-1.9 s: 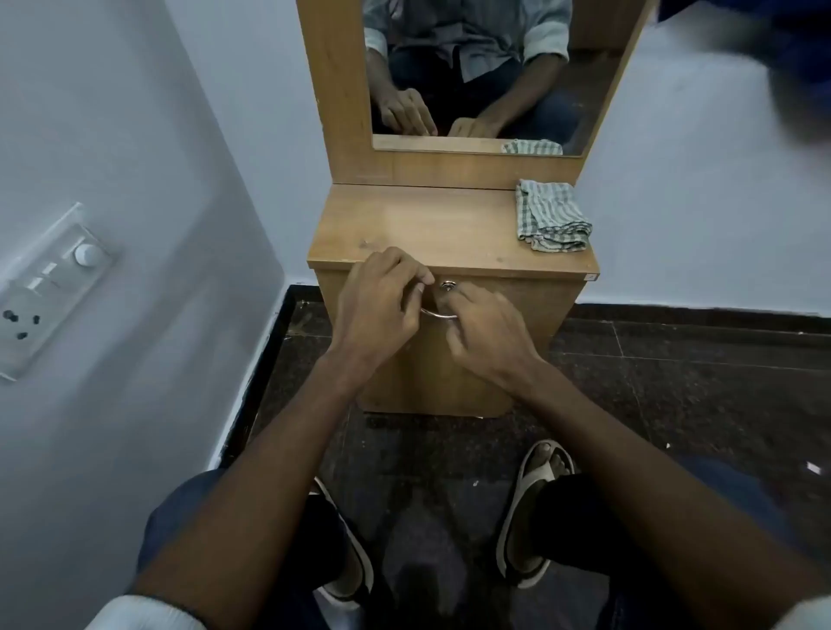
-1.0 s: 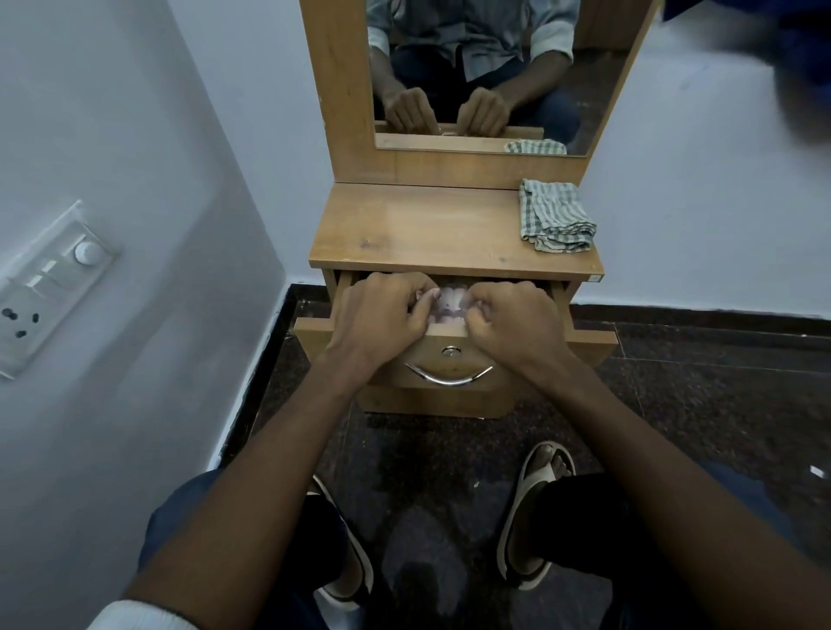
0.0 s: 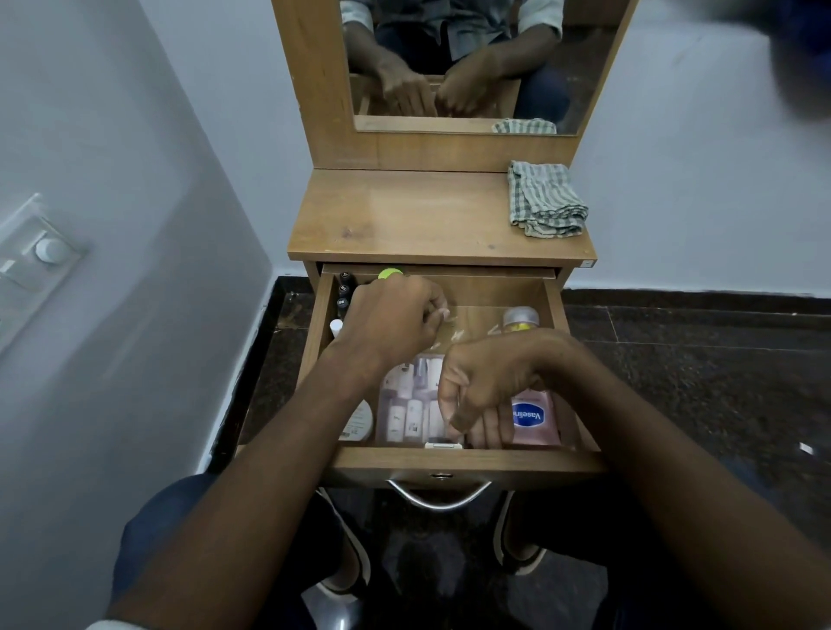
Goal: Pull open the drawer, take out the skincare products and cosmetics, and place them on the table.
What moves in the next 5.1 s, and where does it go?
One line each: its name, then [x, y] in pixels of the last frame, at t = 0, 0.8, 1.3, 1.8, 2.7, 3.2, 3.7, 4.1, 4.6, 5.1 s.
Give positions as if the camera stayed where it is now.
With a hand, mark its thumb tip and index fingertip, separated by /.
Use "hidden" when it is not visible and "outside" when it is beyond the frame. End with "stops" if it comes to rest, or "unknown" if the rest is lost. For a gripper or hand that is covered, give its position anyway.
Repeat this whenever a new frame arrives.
pink Vaseline tube: [527, 388] [527, 388] [516, 385] [494, 323] [440, 208] [459, 175] stops
small pink bottle with pale cap: hidden [493, 410] [493, 410] [493, 410] [493, 410] [493, 410] [493, 410] [492, 413] [469, 348] [428, 241]
left hand: [443, 305]/[440, 307] [468, 365]/[481, 349] [473, 371]/[472, 359] [486, 318]/[479, 325] [431, 217]/[417, 183] [416, 206]/[436, 182] [437, 286]/[451, 281] [451, 363]/[456, 346] [473, 370]/[467, 352] [414, 234]/[410, 215]
right hand: [459, 426]/[459, 428] [480, 346]/[497, 323] [482, 349]/[486, 296] [463, 262]/[484, 250] [488, 211]/[476, 199] [490, 211]/[486, 153] [482, 289]/[463, 296] [474, 381]/[477, 351] [468, 311]/[470, 295] [469, 253]/[466, 224]

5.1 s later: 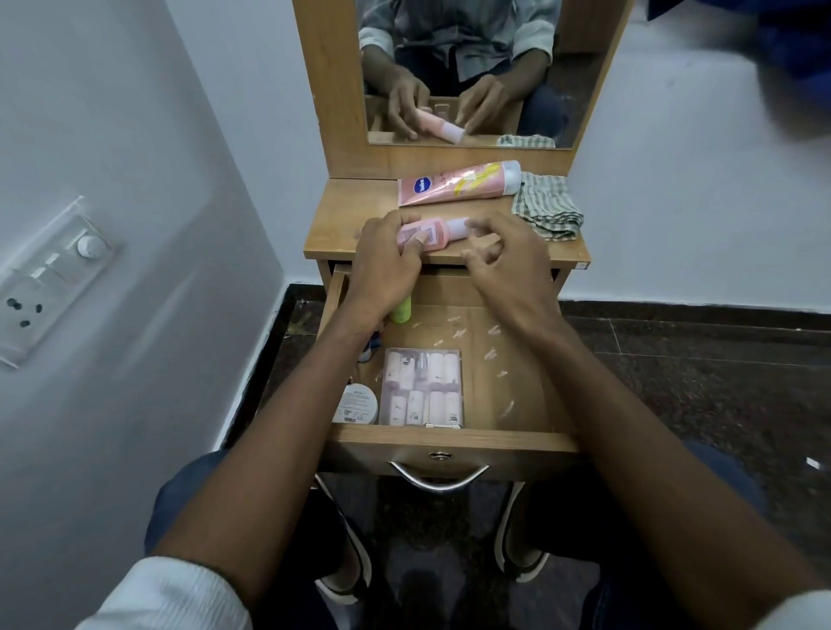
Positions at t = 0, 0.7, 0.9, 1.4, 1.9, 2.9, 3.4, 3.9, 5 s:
small pink bottle with pale cap: [432, 234] [379, 218] [370, 198] [368, 153] [380, 140] [370, 178] [363, 178] stops
clear box of press-on nails: [422, 388] [422, 388] [422, 388] [422, 388] [422, 388] [422, 388] [422, 388] [424, 394] [394, 238]
left hand: [421, 234]/[417, 217] [371, 225]/[367, 213] [351, 217]/[355, 220] [371, 200]/[370, 194] [380, 175]/[382, 180] [341, 195]/[354, 171] [405, 262]/[414, 255] [417, 349]/[436, 334] [409, 259]/[375, 214]
right hand: [471, 252]/[469, 226] [408, 227]/[390, 204] [388, 214]/[398, 164] [376, 186]/[376, 170] [385, 175]/[389, 171] [393, 189]/[389, 174] [432, 300]/[428, 311] [422, 377]/[417, 351] [401, 208]/[413, 210]

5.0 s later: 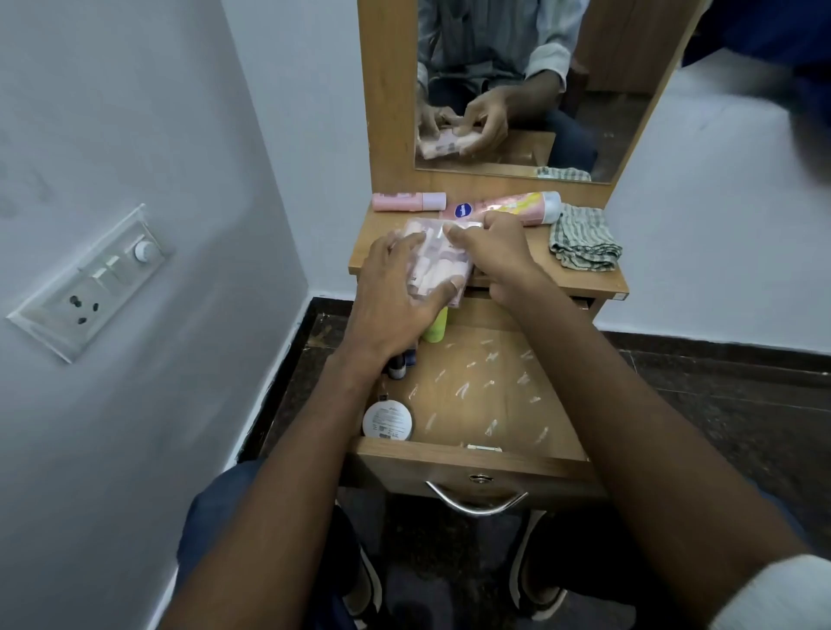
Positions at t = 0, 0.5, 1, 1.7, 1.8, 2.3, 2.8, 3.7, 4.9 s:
clear box of press-on nails: [439, 260] [405, 245] [394, 237] stops
round white jar: [387, 421] [387, 421] [387, 421] [387, 421] [387, 421] [387, 421] [387, 418] [459, 252] [453, 235]
left hand: [455, 280]/[422, 236] [407, 276]/[386, 235] [374, 268]/[378, 228] [369, 263]/[376, 234] [383, 271]/[394, 261] [421, 312]/[427, 313] [418, 307]/[417, 313] [439, 281]/[446, 254] [421, 268]/[434, 248]
right hand: [446, 231]/[456, 234] [411, 249]/[432, 231] [392, 255]/[415, 223] [411, 260]/[421, 244] [420, 279]/[421, 283] [416, 402]/[417, 397] [389, 438]/[403, 402] [474, 247]/[480, 247] [436, 252]/[458, 225]

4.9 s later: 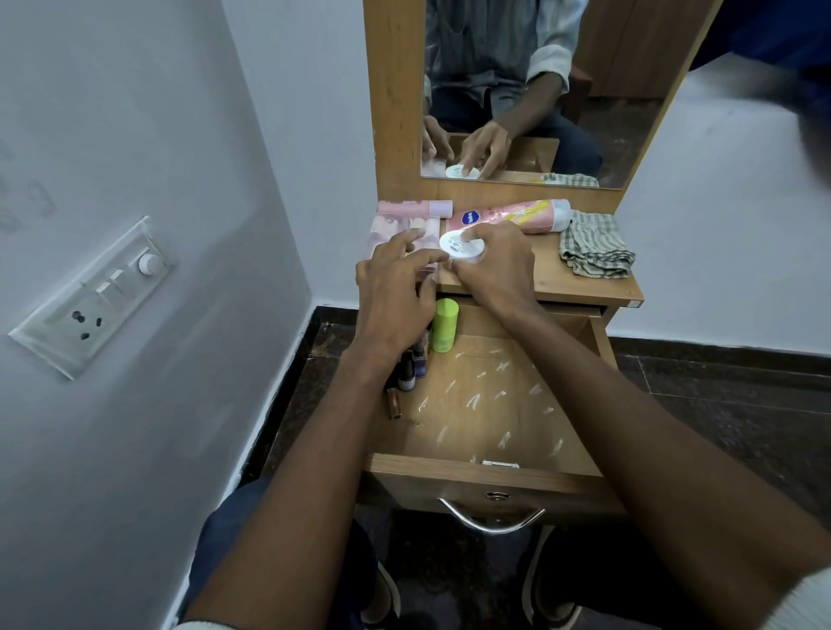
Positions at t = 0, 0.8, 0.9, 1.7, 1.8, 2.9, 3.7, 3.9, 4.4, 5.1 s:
round white jar: [462, 244] [519, 255] [519, 256] [462, 247] stops
lime green bottle: [444, 325] [444, 325] [444, 325] [445, 328] [444, 327] [489, 278] [501, 231] [496, 220] stops
left hand: [430, 278]/[443, 257] [467, 284]/[481, 261] [460, 283]/[473, 259] [418, 282]/[429, 272] [416, 286]/[425, 277] [470, 290]/[478, 254] [470, 275]/[474, 250] [466, 276]/[472, 246] [450, 275]/[464, 255] [388, 322]/[399, 315]
right hand: [445, 261]/[467, 233] [499, 266]/[525, 244] [499, 267]/[524, 247] [441, 315]/[445, 294] [435, 326]/[441, 293] [480, 265]/[487, 253] [495, 253]/[508, 198] [500, 250]/[504, 187] [502, 250]/[512, 199] [438, 343]/[414, 321]

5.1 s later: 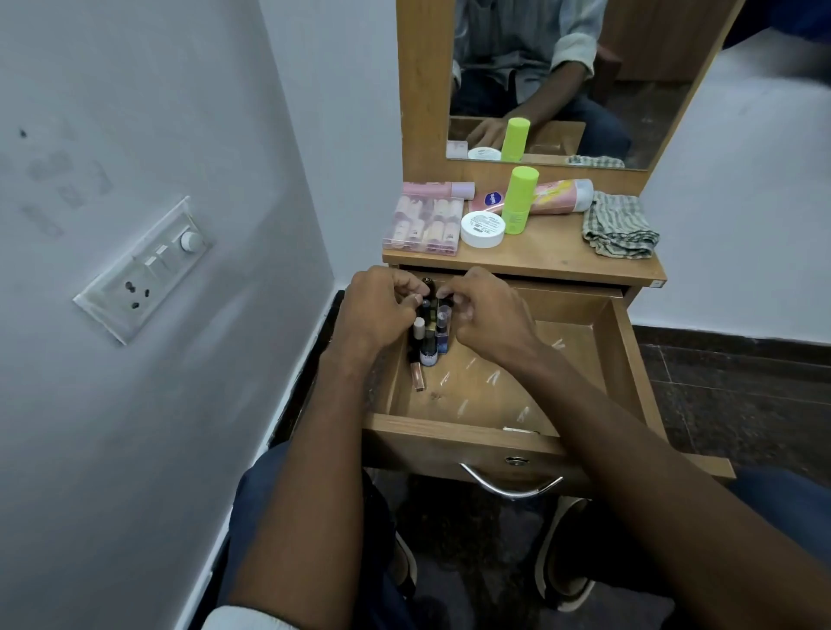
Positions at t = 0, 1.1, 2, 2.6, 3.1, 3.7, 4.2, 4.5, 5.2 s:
amber nail polish with black cap: hidden [425, 307] [492, 252] [528, 229] [538, 221] [545, 201] stops
pink and red lip balm: [445, 316] [459, 326] [515, 271] [549, 233] [556, 225] [564, 221] [562, 206] [565, 209] [567, 203]
left hand: [413, 298]/[423, 291] [423, 313]/[424, 300] [485, 222]/[484, 207] [529, 220]/[526, 194] [534, 234]/[534, 213] [518, 236]/[518, 214] [528, 229]/[541, 218] [528, 227]/[538, 216] [530, 234]/[541, 219]
right hand: [460, 319]/[437, 298] [469, 328]/[455, 316] [520, 257]/[514, 238] [543, 235]/[547, 195] [544, 247]/[547, 221] [539, 235]/[551, 224] [549, 225]/[556, 222] [548, 218]/[559, 206] [560, 221]/[569, 206]

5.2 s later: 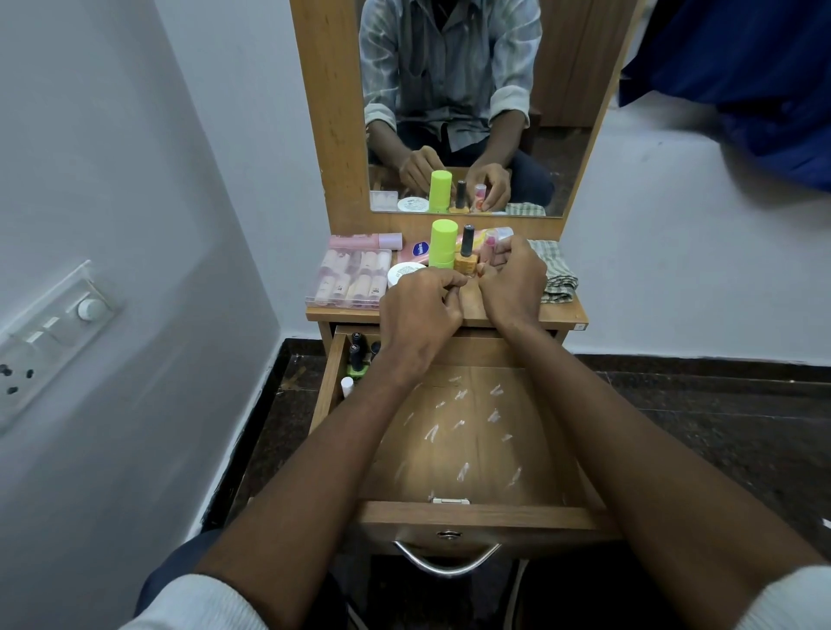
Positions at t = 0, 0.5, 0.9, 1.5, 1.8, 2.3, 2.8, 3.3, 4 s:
brown nail polish with black cap: hidden hidden [379, 371] [381, 372] [400, 369] [470, 281] [460, 269] [452, 273] [452, 273]
left hand: [454, 286]/[464, 270] [420, 319]/[427, 305] [353, 313]/[360, 305] [355, 319]/[358, 333] [369, 313]/[371, 319] [402, 316]/[406, 302] [410, 330]/[416, 308] [366, 327]/[377, 330] [351, 315]/[356, 356]
right hand: [485, 269]/[492, 255] [450, 307]/[448, 303] [400, 375]/[383, 369] [384, 387]/[385, 368] [400, 375]/[401, 355] [465, 282]/[474, 264] [465, 286]/[472, 264] [393, 357]/[390, 355] [375, 398]/[374, 396]

